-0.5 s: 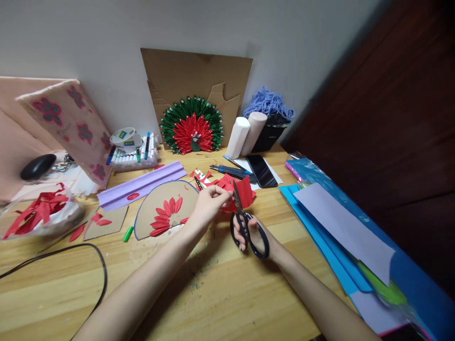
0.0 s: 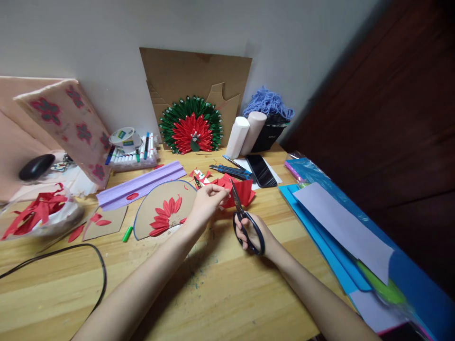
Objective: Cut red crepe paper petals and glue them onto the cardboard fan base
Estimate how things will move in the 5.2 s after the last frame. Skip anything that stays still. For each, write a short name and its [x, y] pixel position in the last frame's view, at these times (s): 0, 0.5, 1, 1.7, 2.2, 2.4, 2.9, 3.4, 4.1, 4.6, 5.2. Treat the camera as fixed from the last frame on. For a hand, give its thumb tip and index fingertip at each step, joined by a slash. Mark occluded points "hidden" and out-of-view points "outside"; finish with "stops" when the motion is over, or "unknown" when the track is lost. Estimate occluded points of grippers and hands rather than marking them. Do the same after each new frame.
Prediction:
black-handled scissors: [241, 213] [260, 193] stops
red crepe paper petal: [229, 191] [227, 188] [242, 203] [247, 204] [245, 206] stops
left hand: [231, 191]/[227, 195] [229, 187]/[228, 192] [243, 203]/[243, 209] [249, 211]/[249, 205] [246, 207]/[245, 206] [246, 208]/[245, 208] [244, 208]/[247, 210] [245, 208]/[244, 203] [243, 207]/[244, 202] [244, 208]/[248, 208] [242, 208]/[245, 211]
right hand: [239, 217]/[237, 226] [255, 199]/[262, 204] [246, 205]/[243, 202] [246, 205]/[250, 202] [248, 206]/[246, 206] [249, 208]/[247, 209] [250, 212]/[246, 211] [244, 208]/[246, 208] [248, 209]/[245, 207] stops

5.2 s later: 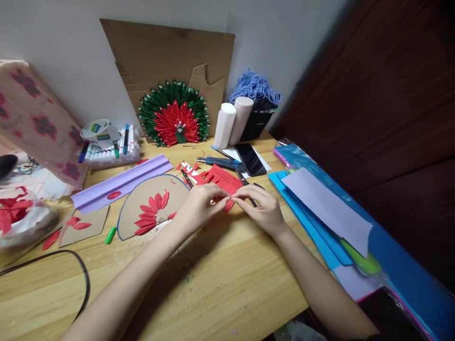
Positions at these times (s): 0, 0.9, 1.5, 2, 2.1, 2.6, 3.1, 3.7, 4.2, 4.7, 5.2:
red crepe paper petal: [231, 197] [230, 206] [231, 205] [230, 202] [230, 202] [232, 201] [233, 194] [235, 193] [236, 185] [196, 202] [171, 205]
left hand: [229, 199]/[233, 202] [226, 209]/[229, 213] [226, 207]/[230, 210] [228, 206]/[228, 210] [227, 206]/[227, 210] [229, 202]/[226, 207] [232, 192]/[226, 198] [240, 194]/[231, 199] [233, 195]/[227, 200] [200, 211]/[199, 212] [90, 240]/[96, 235]
right hand: [236, 199]/[232, 199] [235, 208]/[232, 208] [235, 207]/[232, 206] [235, 205]/[233, 205] [235, 205]/[233, 204] [237, 203]/[234, 204] [237, 199]/[234, 200] [238, 199]/[235, 197] [236, 194]/[237, 182] [197, 203]/[194, 200] [170, 201]/[173, 200]

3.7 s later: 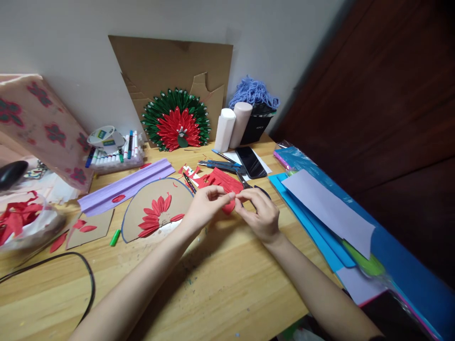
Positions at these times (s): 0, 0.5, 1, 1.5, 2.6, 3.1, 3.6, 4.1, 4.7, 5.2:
red crepe paper petal: [235, 195] [237, 187] [198, 204] [174, 207] [171, 207] [170, 208] stops
left hand: [240, 196]/[231, 201] [234, 197]/[228, 203] [201, 213]/[201, 214] [96, 242]/[102, 237] [97, 250]/[104, 243] [99, 251]/[106, 245] [98, 252]/[106, 246] [99, 254]/[105, 247] [103, 254]/[110, 248] [105, 255]/[112, 249]
right hand: [239, 201]/[235, 199] [236, 196]/[237, 185] [199, 205]/[196, 203] [173, 204]/[176, 203] [172, 204]/[172, 202] [171, 207]/[171, 206] [172, 207]/[171, 206] [173, 208]/[171, 205] [172, 208]/[171, 201] [178, 217]/[165, 217]

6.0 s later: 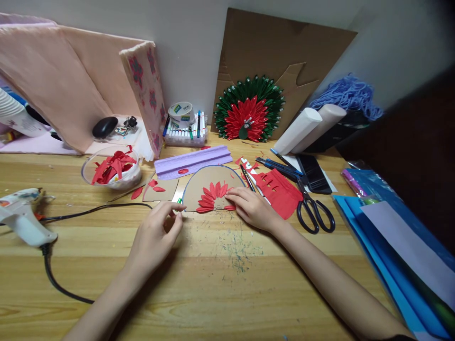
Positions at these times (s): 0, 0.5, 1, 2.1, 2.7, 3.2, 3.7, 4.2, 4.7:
red crepe paper petal: [227, 193] [226, 194] [228, 194] [228, 192] [234, 189] [248, 183] [246, 187] [242, 191] [241, 192]
left hand: [182, 215]/[185, 212] [181, 215]/[186, 212] [181, 216]/[186, 212] [182, 216]/[186, 214] [229, 201]/[230, 193] [247, 187]/[248, 191] [241, 186]/[241, 193] [246, 194]/[245, 199] [242, 193]/[245, 201]
right hand: [237, 204]/[224, 198] [235, 207]/[223, 200] [239, 202]/[229, 199] [235, 193]/[231, 189] [240, 189]/[237, 190] [255, 187]/[249, 180] [252, 185]/[250, 187] [248, 189]/[243, 188] [250, 194]/[243, 194]

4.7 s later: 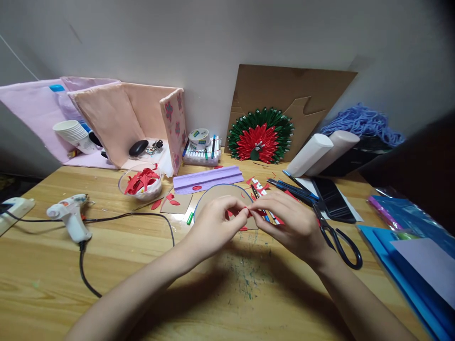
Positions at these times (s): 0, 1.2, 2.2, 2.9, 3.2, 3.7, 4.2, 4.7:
red crepe paper petal: [247, 209] [256, 207] [259, 215] [254, 220] [251, 217] [254, 213] [257, 212] [258, 214]
left hand: [248, 211]/[251, 218] [250, 213]/[257, 208] [258, 221]/[258, 223] [257, 221]/[255, 227] [253, 218]/[253, 222] [256, 214]/[256, 220] [252, 218]/[254, 216] [255, 221]/[256, 216]
right hand: [255, 212]/[249, 212] [261, 211]/[255, 210] [265, 219]/[262, 221] [262, 223]/[257, 229] [259, 219]/[255, 222] [261, 216]/[257, 218] [264, 214]/[260, 217] [265, 217]/[262, 220]

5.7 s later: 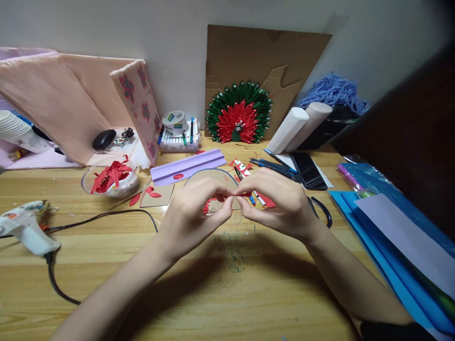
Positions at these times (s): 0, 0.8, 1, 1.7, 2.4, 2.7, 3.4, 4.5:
red crepe paper petal: [233, 194] [236, 192] [232, 189] [235, 189] [221, 191] [229, 195] [229, 201] [229, 204]
left hand: [229, 199]/[234, 200] [231, 197]/[235, 194] [233, 192]/[233, 200] [234, 191]/[234, 197] [212, 205]/[209, 208] [211, 198]/[209, 199] [220, 200]/[222, 199] [229, 205]/[227, 206]
right hand: [242, 197]/[237, 198] [242, 193]/[241, 196] [239, 191]/[236, 191] [236, 186]/[237, 182] [233, 187]/[233, 185] [232, 198]/[233, 195] [235, 200]/[234, 200] [236, 204]/[236, 204]

